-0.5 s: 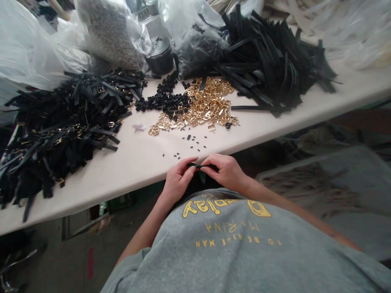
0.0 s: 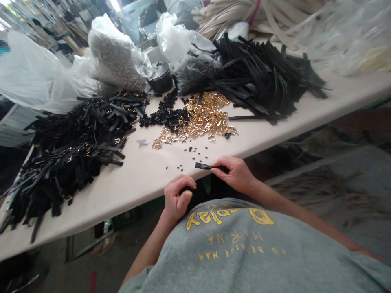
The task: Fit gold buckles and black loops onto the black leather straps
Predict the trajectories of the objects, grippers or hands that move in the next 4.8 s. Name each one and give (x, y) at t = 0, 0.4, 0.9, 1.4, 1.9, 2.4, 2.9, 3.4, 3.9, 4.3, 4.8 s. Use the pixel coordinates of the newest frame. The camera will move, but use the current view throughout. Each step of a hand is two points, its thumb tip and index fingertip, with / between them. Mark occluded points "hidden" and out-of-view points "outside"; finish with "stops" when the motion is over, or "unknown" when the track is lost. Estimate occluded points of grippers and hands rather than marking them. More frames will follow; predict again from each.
black leather strap: (211, 167) (207, 171) (211, 162) (217, 150) (215, 150) (214, 151) (213, 152) (215, 152) (216, 151) (205, 159) (211, 185)
small black loop: hidden hidden hidden hidden hidden hidden hidden hidden (176, 127) (190, 161) (204, 186)
bunch of small black loops: (175, 119) (175, 119) (175, 119) (175, 119) (180, 119) (155, 129) (141, 136) stops
left hand: (192, 187)/(196, 189) (197, 169)/(197, 175) (195, 161)/(198, 166) (171, 179)/(175, 181) (187, 114)/(187, 111) (155, 130)/(155, 125) (159, 119)/(161, 116) (182, 110)/(185, 110) (175, 124)/(171, 130) (187, 159)/(186, 163) (202, 184)/(200, 182)
right hand: (212, 170)/(212, 171) (207, 175)/(205, 170) (212, 161)/(210, 165) (214, 151)/(213, 153) (214, 149)/(213, 152) (215, 151)/(213, 154) (215, 151)/(212, 153) (216, 151)/(213, 154) (214, 152)/(213, 154) (207, 160)/(205, 161) (213, 183)/(210, 186)

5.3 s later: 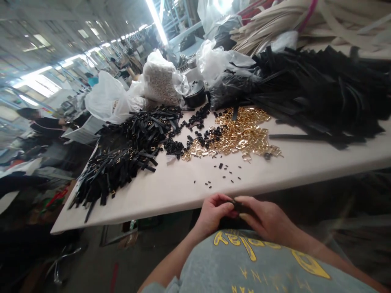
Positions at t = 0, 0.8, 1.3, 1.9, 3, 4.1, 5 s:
black leather strap: (241, 208) (230, 195) (229, 185) (244, 178) (243, 177) (224, 165) (235, 160)
gold buckle: hidden hidden hidden hidden (194, 151) (220, 169) (229, 164)
left hand: (235, 207)/(231, 204) (224, 194)/(219, 192) (224, 183)/(221, 185) (189, 146)/(190, 146) (197, 148)/(193, 150) (215, 163)/(215, 166) (231, 166)/(229, 167)
right hand: (245, 212)/(236, 205) (236, 198)/(228, 192) (232, 183)/(227, 184) (247, 177)/(244, 180) (246, 177)/(243, 179) (225, 167)/(224, 168) (233, 162)/(232, 160)

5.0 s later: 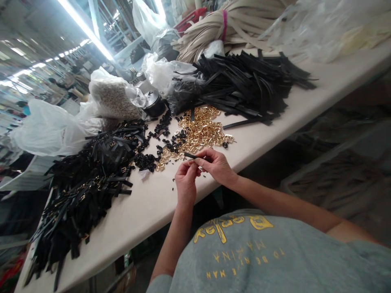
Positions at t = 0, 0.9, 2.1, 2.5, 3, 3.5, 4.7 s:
black leather strap: (197, 157) (204, 153) (202, 162) (203, 167) (204, 170) (205, 170) (199, 168)
gold buckle: (194, 162) (195, 161) (197, 162) (203, 167) stops
left hand: (195, 164)/(195, 164) (195, 162)/(191, 162) (194, 163)/(191, 158) (199, 166)/(197, 162) (201, 169)/(199, 166) (201, 171)/(198, 169) (197, 169)/(195, 168)
right hand: (194, 160)/(195, 158) (202, 155)/(202, 154) (202, 164)/(199, 162) (207, 170)/(209, 176) (205, 175)/(210, 179) (204, 173)/(210, 177) (203, 171)/(207, 172)

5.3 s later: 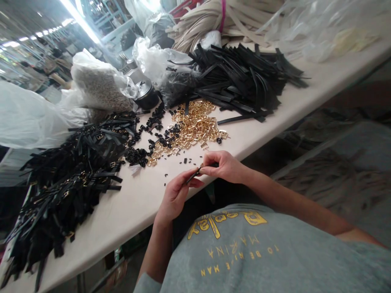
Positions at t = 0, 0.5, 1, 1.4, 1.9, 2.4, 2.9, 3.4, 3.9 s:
black leather strap: (197, 173) (192, 174) (194, 173) (195, 170) (197, 178) (187, 163) (184, 147) (178, 147) (182, 151)
gold buckle: (200, 169) (196, 173) (196, 171) (195, 170) (192, 176) (185, 168) (188, 161) (193, 164) (201, 163)
left hand: (191, 181)/(197, 170) (200, 182)/(196, 165) (192, 176)/(189, 177) (188, 176)/(193, 175) (196, 181)/(193, 176) (186, 170)/(185, 171) (187, 161)/(186, 162) (188, 166)/(185, 162) (198, 163)/(197, 163)
right hand: (199, 171)/(208, 171) (197, 176)/(203, 176) (196, 172)/(203, 173) (198, 170)/(203, 171) (197, 177)/(200, 177) (181, 157)/(188, 158) (187, 162)/(184, 161) (191, 166)/(192, 167) (200, 165)/(202, 166)

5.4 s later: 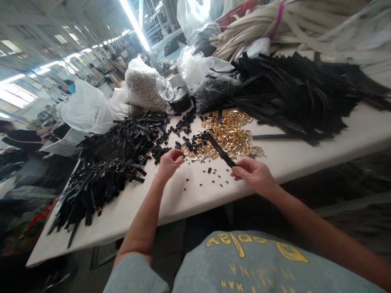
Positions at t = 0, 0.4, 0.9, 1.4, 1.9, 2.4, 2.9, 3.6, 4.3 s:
black leather strap: (221, 151) (200, 158) (199, 160) (209, 168) (209, 169) (209, 166) (206, 177) (201, 179) (208, 177)
small black loop: (183, 155) (202, 177) (207, 176) (215, 178) (219, 178) (219, 174) (221, 177) (220, 179) (218, 180)
left hand: (183, 157)/(183, 154) (203, 176)/(202, 173) (206, 176)/(203, 175) (214, 183)/(213, 177) (218, 182)/(217, 177) (219, 179)/(218, 172) (220, 179)/(216, 174) (219, 180)/(214, 177) (213, 176)/(211, 176)
right hand: (230, 168)/(235, 170) (212, 177)/(216, 179) (213, 182)/(216, 184) (218, 182)/(222, 186) (224, 180)/(212, 172) (222, 178)/(213, 162) (225, 179)/(216, 162) (224, 179)/(221, 179) (224, 182)/(224, 185)

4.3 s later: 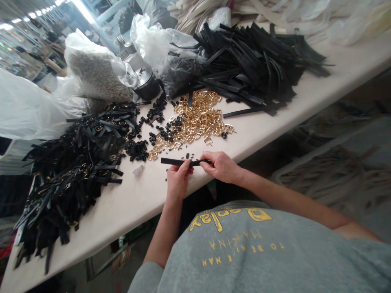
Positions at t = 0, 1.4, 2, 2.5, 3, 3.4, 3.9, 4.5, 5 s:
black leather strap: (238, 112) (238, 112) (238, 112) (238, 115) (237, 116) (212, 164) (214, 168) (222, 162) (224, 159)
left hand: (189, 160)/(189, 161) (85, 167)/(95, 170) (178, 183)/(188, 172) (204, 177)/(203, 190) (197, 158)/(198, 163) (203, 162)/(198, 153) (205, 167)/(201, 155) (210, 174)/(208, 174) (222, 157)/(221, 164)
right hand: (201, 164)/(202, 167) (196, 161)/(195, 157) (225, 137)/(220, 136) (246, 113)/(245, 114) (244, 118)/(242, 119) (220, 164)/(216, 163) (216, 169)/(213, 169) (225, 163)/(224, 165) (226, 161)/(222, 159)

